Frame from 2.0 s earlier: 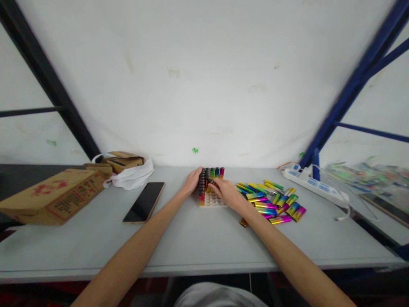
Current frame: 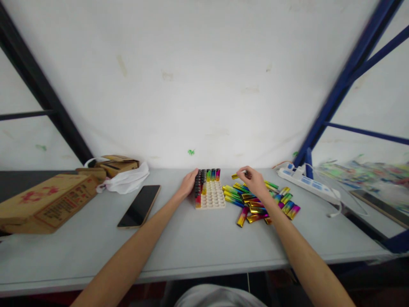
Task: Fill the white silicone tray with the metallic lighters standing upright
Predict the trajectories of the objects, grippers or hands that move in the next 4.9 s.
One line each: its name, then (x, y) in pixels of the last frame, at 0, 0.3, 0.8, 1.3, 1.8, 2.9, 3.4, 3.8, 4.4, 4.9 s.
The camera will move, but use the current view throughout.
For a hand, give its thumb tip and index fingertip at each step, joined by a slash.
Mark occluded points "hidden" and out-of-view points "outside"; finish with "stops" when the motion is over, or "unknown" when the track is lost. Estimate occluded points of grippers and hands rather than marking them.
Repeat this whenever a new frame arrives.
metallic rainbow lighter: (239, 176) (230, 184) (229, 183) (229, 184) (222, 184) (204, 189) stops
metallic rainbow lighter: hidden hidden hidden hidden (265, 185) (265, 185) (261, 185) (245, 172) (222, 184) (225, 187)
right hand: (237, 173)/(238, 174) (230, 175)/(227, 183) (228, 172)/(227, 183) (229, 176)/(232, 187) (220, 179)/(217, 183) (214, 183)/(217, 183) (258, 187)/(257, 186) (245, 170)/(246, 167) (220, 178)/(218, 183) (219, 183)/(226, 193)

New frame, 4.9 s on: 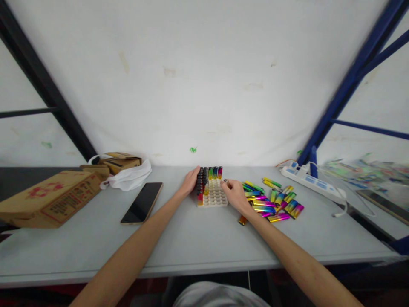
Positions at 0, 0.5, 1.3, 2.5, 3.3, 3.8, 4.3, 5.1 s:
metallic rainbow lighter: (228, 185) (226, 185) (210, 192) (206, 191) (206, 191) (206, 191) (206, 191) hidden
metallic rainbow lighter: (269, 182) (269, 182) (269, 182) (267, 177) (226, 183) (228, 188) (227, 186) (209, 195)
right hand: (221, 181)/(228, 191) (219, 182)/(226, 191) (211, 188)/(216, 194) (266, 178)/(265, 177) (223, 176)/(223, 185) (227, 178)/(228, 190) (228, 174)/(219, 186) (210, 192)/(212, 194)

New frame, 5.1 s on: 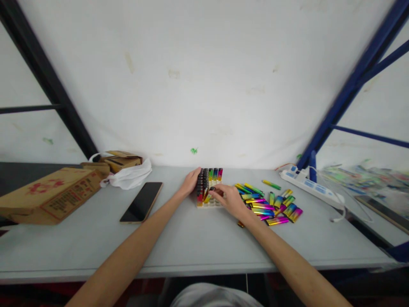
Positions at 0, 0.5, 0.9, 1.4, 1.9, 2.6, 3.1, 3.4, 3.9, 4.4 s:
metallic rainbow lighter: (287, 194) (287, 194) (287, 194) (287, 193) (281, 176) (224, 181) (227, 185) (225, 184) (208, 197) (206, 197)
right hand: (209, 193)/(212, 196) (204, 200)/(209, 200) (251, 182)/(251, 185) (286, 194)/(280, 195) (274, 180)/(276, 176) (221, 174)/(223, 184) (221, 181)/(225, 190) (218, 180)/(221, 187) (209, 193)/(215, 201) (204, 202)/(212, 201)

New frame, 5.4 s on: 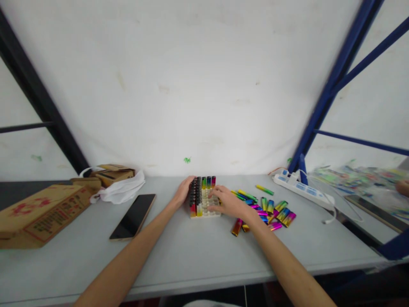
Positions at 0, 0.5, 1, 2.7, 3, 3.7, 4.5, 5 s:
green-gold metallic lighter: hidden hidden hidden (243, 193) (243, 193) (237, 186) (233, 186) (230, 190)
right hand: (209, 205)/(210, 198) (207, 196)/(207, 198) (205, 196)/(205, 196) (243, 187)/(242, 186) (242, 193)/(241, 192) (239, 186)/(238, 188) (227, 179)/(224, 183) (229, 182)/(230, 193)

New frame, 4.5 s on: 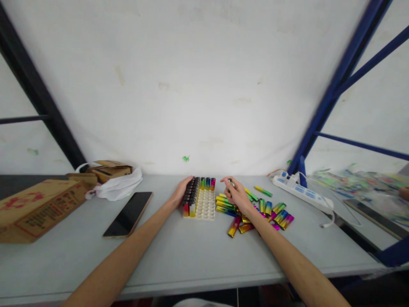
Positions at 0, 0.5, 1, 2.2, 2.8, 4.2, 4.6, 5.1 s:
green-gold metallic lighter: (231, 187) (228, 191) (227, 192) (202, 186) stops
right hand: (225, 180)/(222, 184) (227, 183)/(228, 194) (226, 184)/(228, 195) (203, 184)/(205, 183) (203, 185)/(204, 180) (227, 184)/(228, 183) (217, 176)/(215, 181) (214, 186)/(221, 194)

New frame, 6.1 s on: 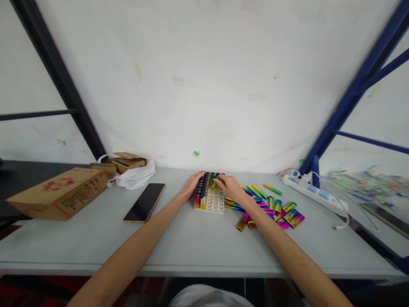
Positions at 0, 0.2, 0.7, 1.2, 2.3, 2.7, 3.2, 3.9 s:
green-gold metallic lighter: hidden hidden hidden (242, 199) (227, 183) (229, 185) (230, 186) (213, 187)
right hand: (215, 180)/(218, 185) (213, 181)/(215, 185) (211, 182)/(216, 183) (238, 203)/(236, 201) (221, 178)/(224, 188) (223, 181)/(228, 191) (223, 182)/(227, 191) (215, 184)/(217, 188)

